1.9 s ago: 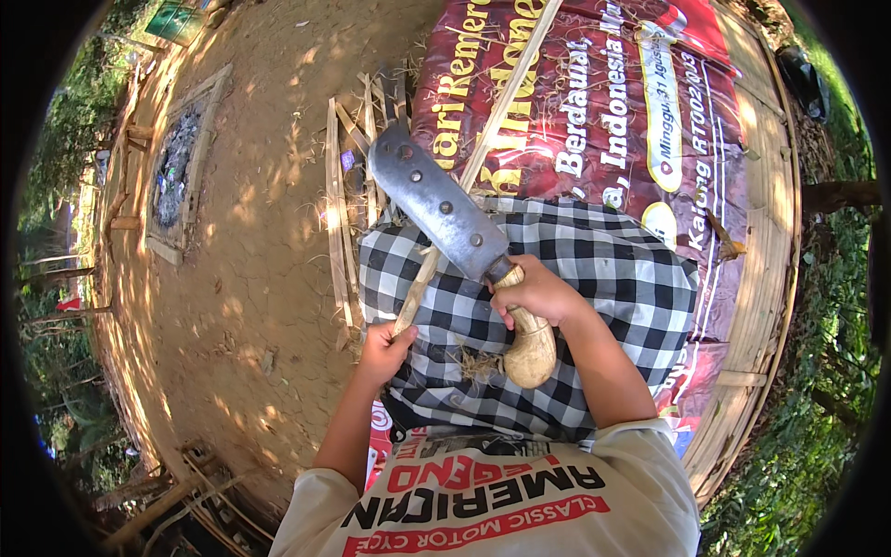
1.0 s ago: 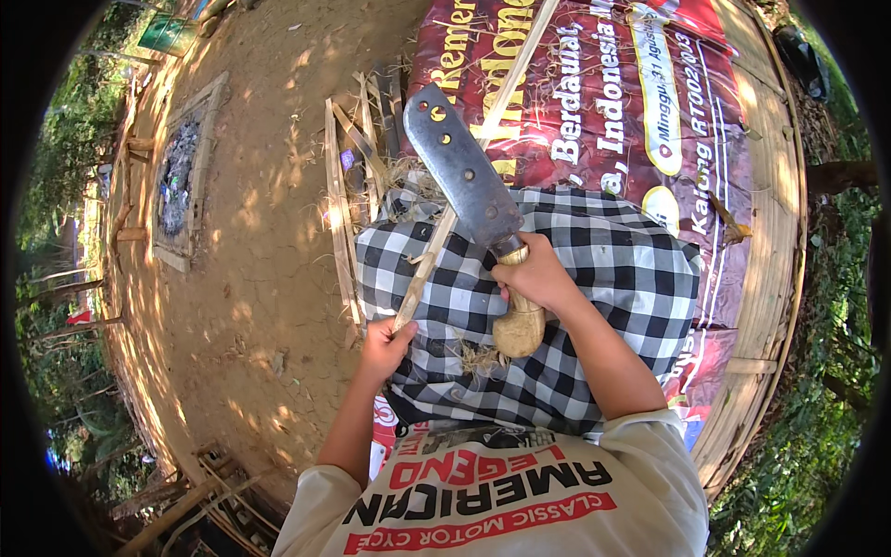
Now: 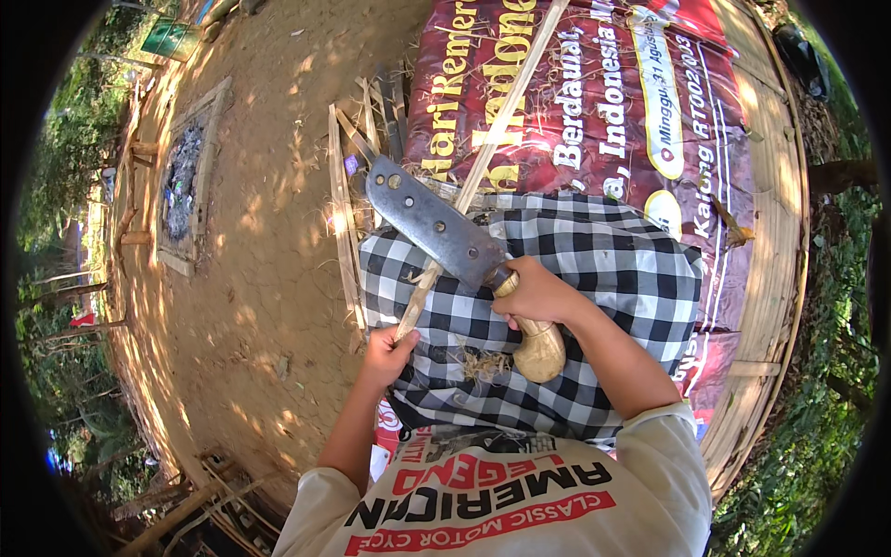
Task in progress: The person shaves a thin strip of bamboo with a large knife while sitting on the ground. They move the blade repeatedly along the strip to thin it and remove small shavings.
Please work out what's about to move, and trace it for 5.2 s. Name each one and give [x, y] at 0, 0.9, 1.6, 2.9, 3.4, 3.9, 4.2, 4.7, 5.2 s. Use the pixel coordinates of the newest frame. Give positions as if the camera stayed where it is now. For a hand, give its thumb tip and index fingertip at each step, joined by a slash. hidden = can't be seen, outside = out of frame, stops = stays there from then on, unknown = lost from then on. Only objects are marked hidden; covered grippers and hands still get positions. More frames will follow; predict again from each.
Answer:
large knife with wooden handle: [457, 241] [444, 245] [461, 226] [449, 261] [447, 264] [459, 238] [444, 265] [463, 232] [456, 239]
long thin bamboo strip: [486, 153] [460, 153] [475, 148] [475, 163] [480, 164] [480, 162] [474, 168] [481, 160] [480, 158]
right hand: [498, 307]/[493, 294] [491, 311]/[487, 299] [485, 301]/[486, 289] [491, 326]/[488, 317] [495, 324]/[491, 314] [492, 307]/[490, 297] [491, 326]/[487, 316] [492, 308]/[492, 296] [495, 312]/[490, 300]

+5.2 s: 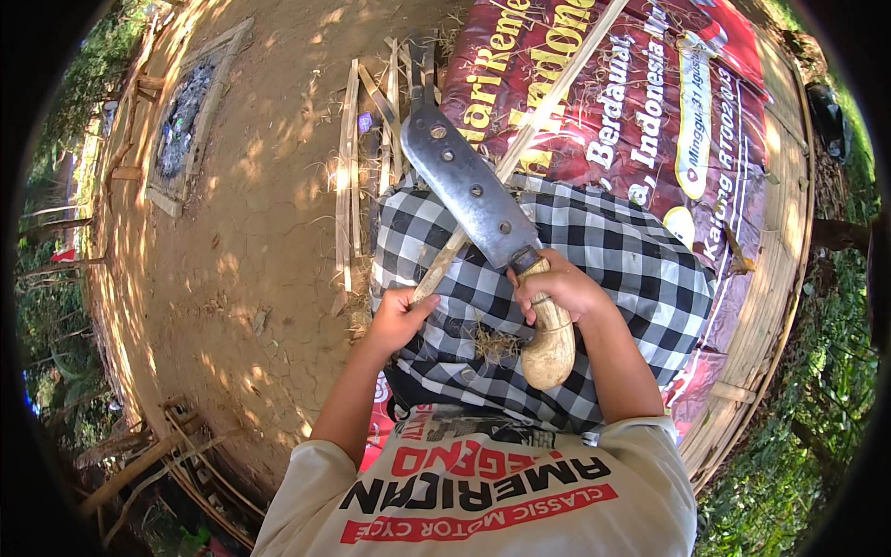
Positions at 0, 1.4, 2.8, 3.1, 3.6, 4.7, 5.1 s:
large knife with wooden handle: [491, 216] [484, 237] [523, 203] [522, 194] [541, 174] [443, 233] [476, 242]
long thin bamboo strip: [523, 139] [518, 155] [529, 142] [531, 128] [560, 147] [551, 160] [554, 158]
left hand: [437, 297]/[424, 319] [436, 299]/[426, 320] [441, 311]/[427, 320] [442, 308]/[430, 317] [409, 305]/[396, 314] [408, 311]/[393, 322] [408, 313]/[396, 320]
right hand: [520, 297]/[515, 284] [516, 304]/[513, 294] [530, 276]/[532, 266] [530, 267]/[533, 260] [546, 248]/[553, 238] [533, 284]/[536, 249] [549, 243]/[544, 228]

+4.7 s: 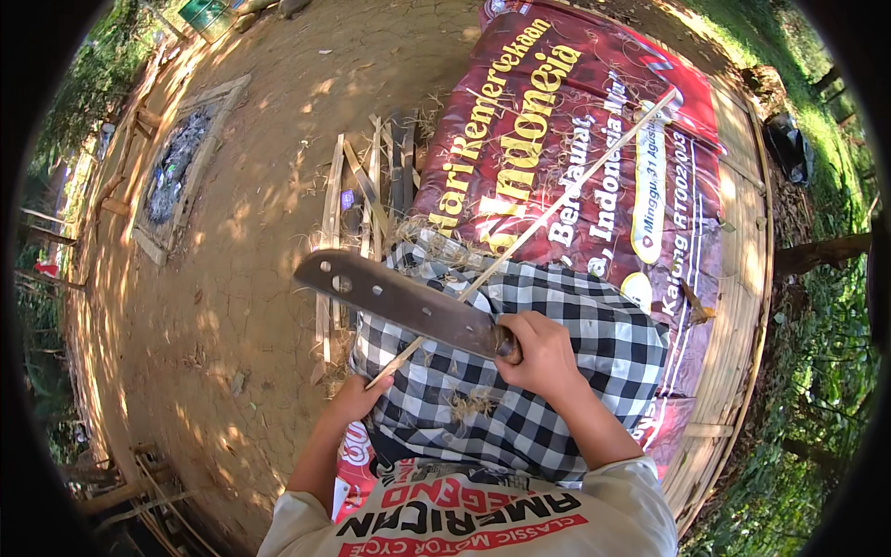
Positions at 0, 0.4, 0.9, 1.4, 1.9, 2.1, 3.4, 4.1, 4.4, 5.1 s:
large knife with wooden handle: [425, 312] [452, 320] [495, 248] [595, 181] [459, 308] [457, 294] [512, 243] [474, 278] [447, 304] [442, 306]
long thin bamboo strip: [518, 242] [521, 240] [512, 225] [510, 220] [488, 226] [478, 228] [484, 208] [471, 208] [467, 204] [465, 203]
left hand: [391, 380]/[376, 390] [390, 383]/[378, 389] [380, 380]/[364, 397] [371, 376]/[360, 394] [366, 366]/[351, 394] [368, 368]/[352, 403] [371, 361]/[365, 384] [367, 367]/[362, 396] stops
right hand: [502, 354]/[504, 324] [516, 318]/[511, 305] [548, 282]/[553, 271] [609, 229]/[614, 227] [506, 298]/[504, 284] [512, 294]/[510, 279] [564, 262]/[568, 248] [529, 291]/[527, 275] [504, 302]/[502, 288] [496, 292]/[498, 281]

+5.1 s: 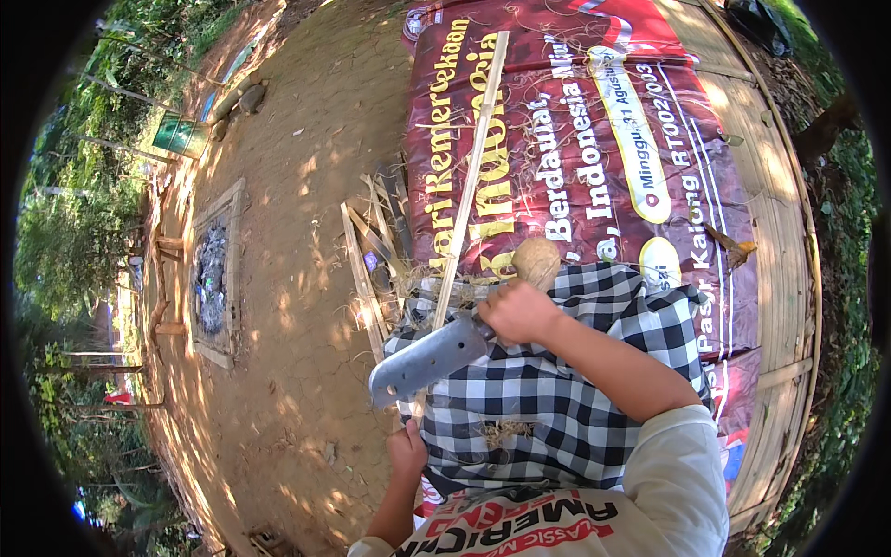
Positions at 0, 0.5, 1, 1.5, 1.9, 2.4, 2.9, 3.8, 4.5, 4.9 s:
large knife with wooden handle: [454, 347] [444, 326] [464, 244] [510, 199] [446, 310] [639, 149] [593, 166] [625, 160] [524, 184] [468, 226]
long thin bamboo strip: [458, 234] [456, 222] [460, 221] [479, 235] [463, 223] [468, 188] [470, 218] [386, 218] [332, 380] [367, 393]
left hand: [411, 420]/[417, 436] [412, 418]/[419, 431] [409, 416]/[416, 432] [408, 411]/[412, 428] [406, 413]/[410, 429] [405, 407]/[410, 418] [412, 410]/[410, 420] [401, 357]/[414, 389] [354, 342]/[381, 331] [394, 337]/[411, 336]
right hand: [503, 316]/[501, 305] [504, 310]/[500, 296] [522, 276]/[524, 258] [549, 233]/[556, 223] [508, 300]/[503, 282] [613, 190]/[619, 194] [578, 196]/[578, 200] [593, 189]/[592, 198] [524, 255]/[528, 253] [476, 328]/[464, 297]

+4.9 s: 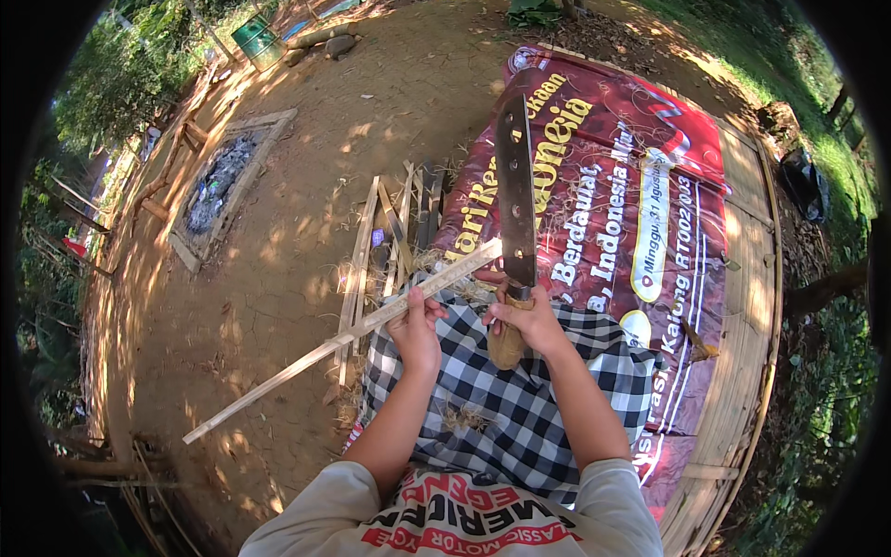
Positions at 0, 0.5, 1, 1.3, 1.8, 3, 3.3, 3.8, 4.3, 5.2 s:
large knife with wooden handle: [518, 226] [551, 239] [566, 239] [575, 234] [495, 247] [563, 234] [503, 240] [443, 308] [584, 225] [585, 229]
long thin bamboo strip: [362, 327] [389, 342] [420, 347] [429, 358] [386, 371] [404, 352] [403, 364] [399, 362] [402, 355] [399, 351]
left hand: [412, 288]/[425, 294] [466, 305]/[474, 310] [412, 383]/[401, 361] [380, 406]/[366, 411] [376, 406]/[373, 411] [377, 406]/[373, 414] [377, 410]/[370, 413] [376, 413]/[372, 415] [377, 410]/[374, 413] [375, 406]/[372, 407]
right hand: [489, 306]/[486, 281] [510, 292]/[518, 286] [531, 283]/[535, 278] [538, 286]/[541, 277] [534, 301]/[533, 289] [567, 283]/[572, 281] [534, 291]/[539, 278] [497, 322]/[497, 309] [571, 273]/[577, 273] [567, 272]/[573, 273]

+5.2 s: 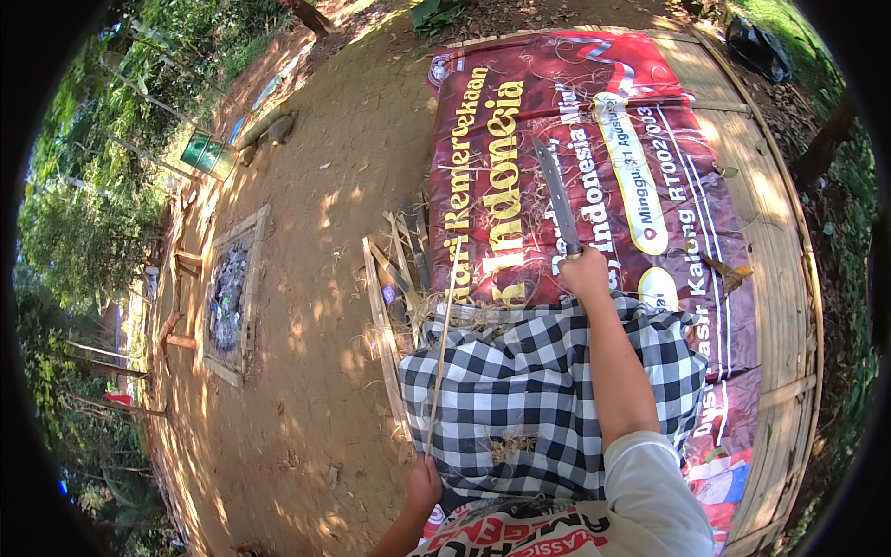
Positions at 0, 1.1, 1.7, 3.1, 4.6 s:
large knife with wooden handle: [562, 212] [434, 335] [537, 223] [480, 319] [463, 359]
long thin bamboo strip: [436, 398] [439, 405] [452, 396] [455, 415] [456, 413]
right hand: [563, 262]/[570, 260] [495, 346]/[494, 329] [556, 275]/[563, 268] [538, 322]/[531, 306] [517, 345]/[510, 334]

